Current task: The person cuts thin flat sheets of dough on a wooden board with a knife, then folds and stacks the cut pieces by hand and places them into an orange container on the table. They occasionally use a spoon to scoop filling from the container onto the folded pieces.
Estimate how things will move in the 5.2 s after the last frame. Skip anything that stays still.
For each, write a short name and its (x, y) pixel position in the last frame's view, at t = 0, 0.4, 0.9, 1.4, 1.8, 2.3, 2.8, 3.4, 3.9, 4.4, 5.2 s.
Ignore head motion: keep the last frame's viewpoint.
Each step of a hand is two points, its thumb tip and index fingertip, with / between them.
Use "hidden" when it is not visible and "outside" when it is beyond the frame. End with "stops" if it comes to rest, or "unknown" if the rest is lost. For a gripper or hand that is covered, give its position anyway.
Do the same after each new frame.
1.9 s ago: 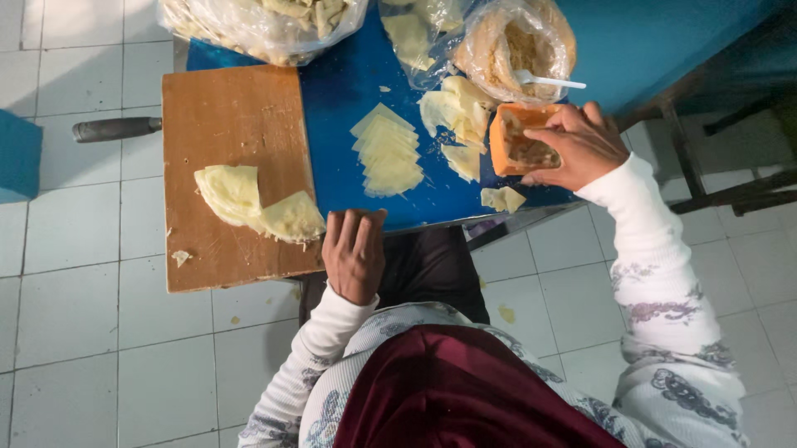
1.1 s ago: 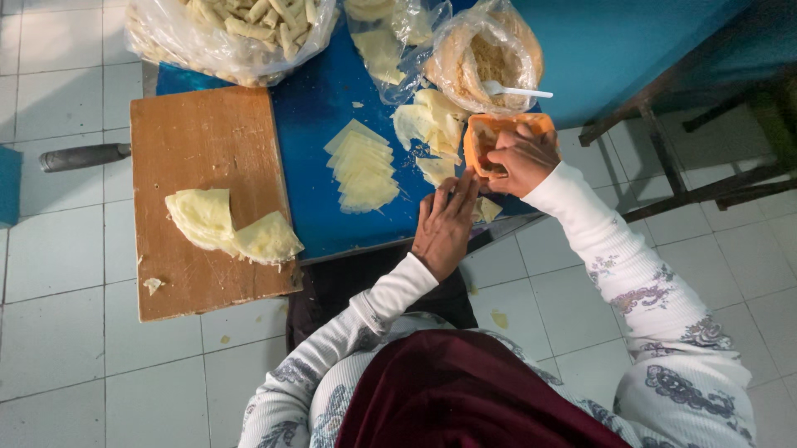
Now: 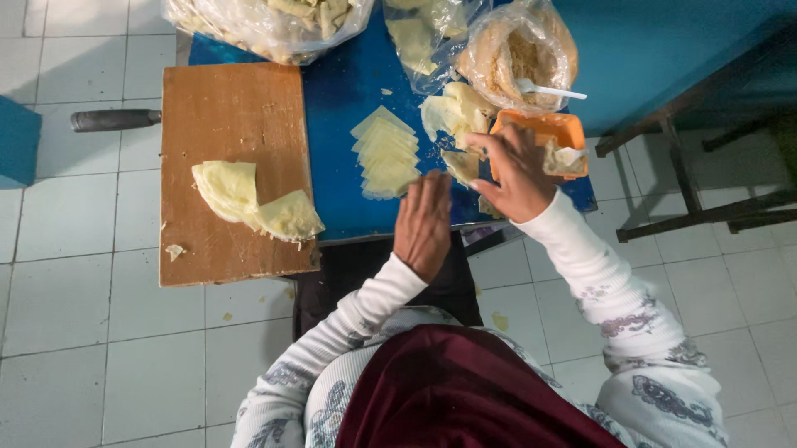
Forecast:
left hand: (445, 205)/(445, 174) (400, 202)/(375, 165) (401, 205)/(377, 167) (395, 196)/(373, 157) (404, 192)/(373, 154) (403, 188)/(372, 152) (395, 175)/(369, 142) stops
right hand: (476, 184)/(471, 147) (424, 182)/(392, 164) (439, 168)/(405, 157) (429, 172)/(387, 158) (421, 170)/(391, 148) (436, 146)/(400, 125) (427, 135)/(396, 111) (418, 138)/(379, 110) (524, 185)/(517, 154) (510, 182)/(516, 167) (414, 126)/(383, 106)

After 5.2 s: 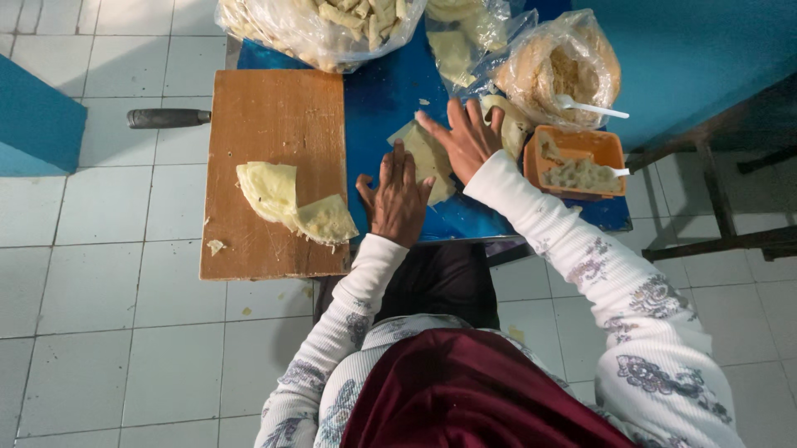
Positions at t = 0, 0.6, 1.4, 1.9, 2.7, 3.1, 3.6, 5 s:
white plastic filling spoon: (588, 108) (588, 108) (578, 77) (568, 88) (455, 187) (450, 190) (589, 94) (578, 102)
left hand: (429, 179)/(406, 155) (429, 178)/(408, 156) (415, 202)/(399, 189) (408, 198)/(405, 197) (411, 199)/(400, 181) (408, 200)/(400, 179) (408, 199)/(400, 179) (433, 209)/(426, 189)
right hand: (449, 137)/(419, 116) (483, 110)/(473, 101) (589, 86)/(591, 78) (586, 97)/(586, 91) (476, 190)/(473, 184) (479, 195)/(471, 189) (615, 104)/(612, 102) (447, 189)/(446, 184)

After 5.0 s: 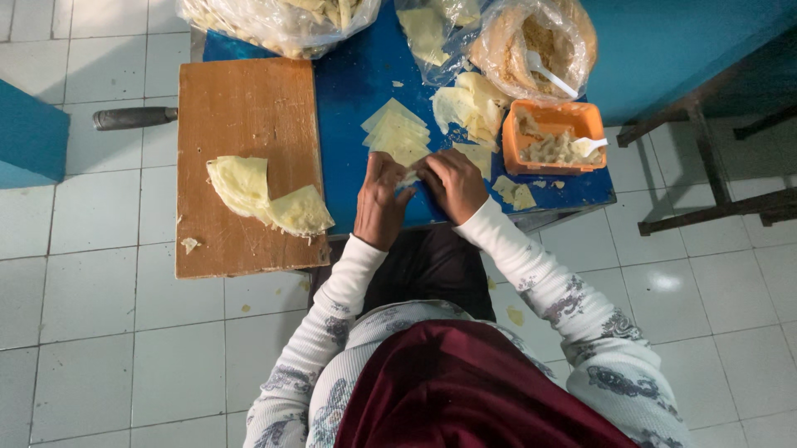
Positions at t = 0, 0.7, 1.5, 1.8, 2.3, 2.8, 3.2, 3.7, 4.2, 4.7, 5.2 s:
thin dough wrapper: (407, 178) (406, 176) (405, 167) (402, 166) (404, 160) (402, 153) (402, 145) (412, 129) (414, 161) (419, 178) (418, 189)
left hand: (410, 193)/(402, 172) (403, 177)/(401, 169) (401, 166)/(398, 163) (396, 170)/(394, 158) (401, 164)/(396, 152) (388, 171)/(388, 150) (394, 190)/(400, 168) (401, 175)/(393, 152) (403, 167)/(404, 156) (414, 183)/(414, 172) (420, 193)/(418, 183)
right hand: (424, 171)/(423, 167) (415, 174)/(415, 166) (414, 167)/(415, 155) (408, 165)/(414, 154) (416, 161)/(411, 150) (423, 157)/(406, 144) (413, 150)/(406, 132) (422, 136)/(421, 127) (433, 165)/(418, 166) (425, 187)/(433, 167) (428, 196)/(424, 182)

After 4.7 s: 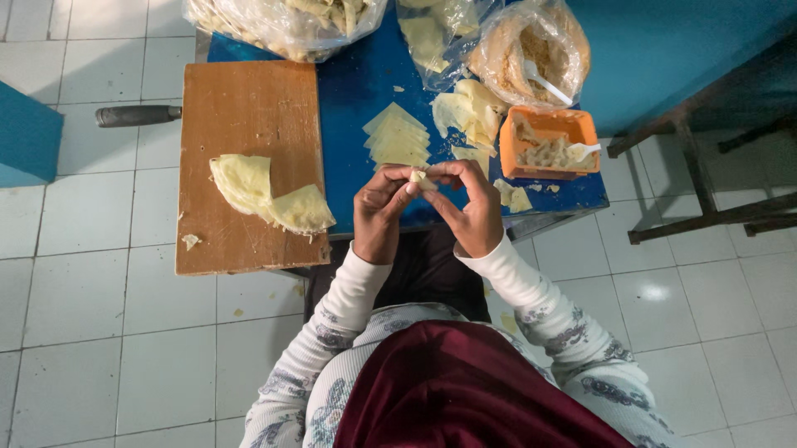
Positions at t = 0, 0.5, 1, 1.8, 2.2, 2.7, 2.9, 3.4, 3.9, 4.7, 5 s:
thin dough wrapper: (420, 180) (419, 192) (430, 196) (437, 200) (427, 198) (408, 156) hidden hidden hidden hidden hidden
left hand: (414, 186)/(414, 175) (420, 196)/(419, 186) (426, 204)/(420, 190) (432, 204)/(429, 190) (428, 205)/(423, 191) (402, 200)/(390, 177) (392, 188)/(387, 187) (389, 184)/(374, 170) (384, 183)/(372, 172) (383, 178)/(378, 177) (385, 181)/(379, 167)
right hand: (426, 190)/(433, 170) (429, 198)/(426, 183) (525, 193)/(530, 166) (470, 201)/(461, 182) (456, 204)/(443, 196) (412, 155)/(419, 110) unknown

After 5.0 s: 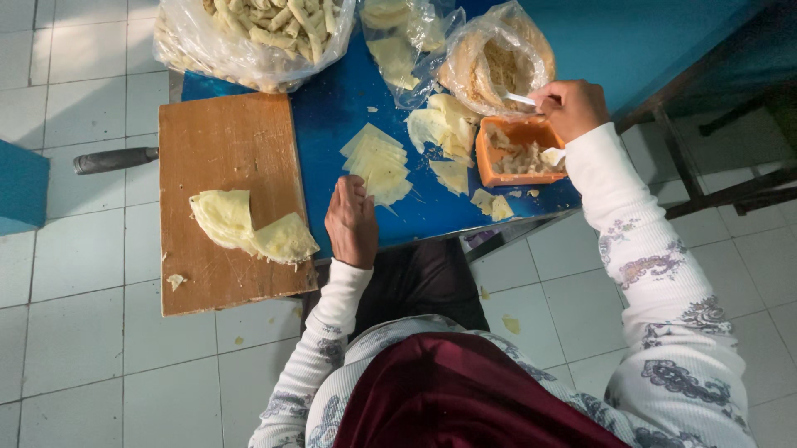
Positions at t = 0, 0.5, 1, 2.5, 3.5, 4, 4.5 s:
white plastic filling spoon: (516, 97) (477, 123) (400, 182) (508, 98) stops
left hand: (369, 198)/(361, 185) (368, 198)/(356, 179) (368, 195)/(357, 173) (382, 197)/(372, 175) (382, 193)/(380, 185) (373, 183)/(375, 179) (361, 182)/(364, 174)
right hand: (542, 99)/(534, 94) (509, 130)/(502, 122) (436, 181)/(430, 177) (411, 197)/(404, 179) (397, 189)/(395, 177) (390, 178)/(389, 170) (394, 184)/(384, 174)

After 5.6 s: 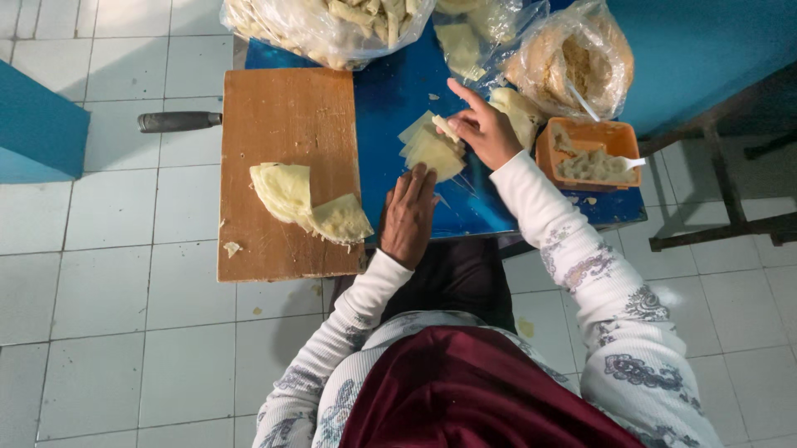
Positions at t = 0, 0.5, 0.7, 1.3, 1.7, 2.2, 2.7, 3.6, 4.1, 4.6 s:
white plastic filling spoon: (580, 100) (580, 100) (580, 100) (580, 100) (580, 100) (575, 98) (571, 96) (592, 68) (451, 162) (452, 170)
thin dough wrapper: (445, 127) (373, 0) hidden hidden hidden hidden hidden hidden hidden hidden
large folded stack of dough sheets: (281, 190) (281, 190) (281, 190) (285, 151) (315, 212) (304, 212) stops
left hand: (435, 202)/(432, 170) (401, 235)/(412, 206) (241, 243)/(211, 231) (217, 224)/(221, 210) (201, 212)/(212, 202) (376, 234)/(380, 211) (406, 148)/(388, 137) (414, 180)/(399, 172) (416, 180)/(408, 175) (416, 174)/(411, 175)
right hand: (449, 125)/(447, 82) (369, 26)/(366, 11) (297, 161)/(268, 127) (286, 144)/(263, 88) (307, 200)/(268, 141) (543, 95)/(524, 86) (575, 90)/(578, 92) (601, 71)/(600, 69) (467, 163)/(467, 159) (475, 170)/(468, 164)

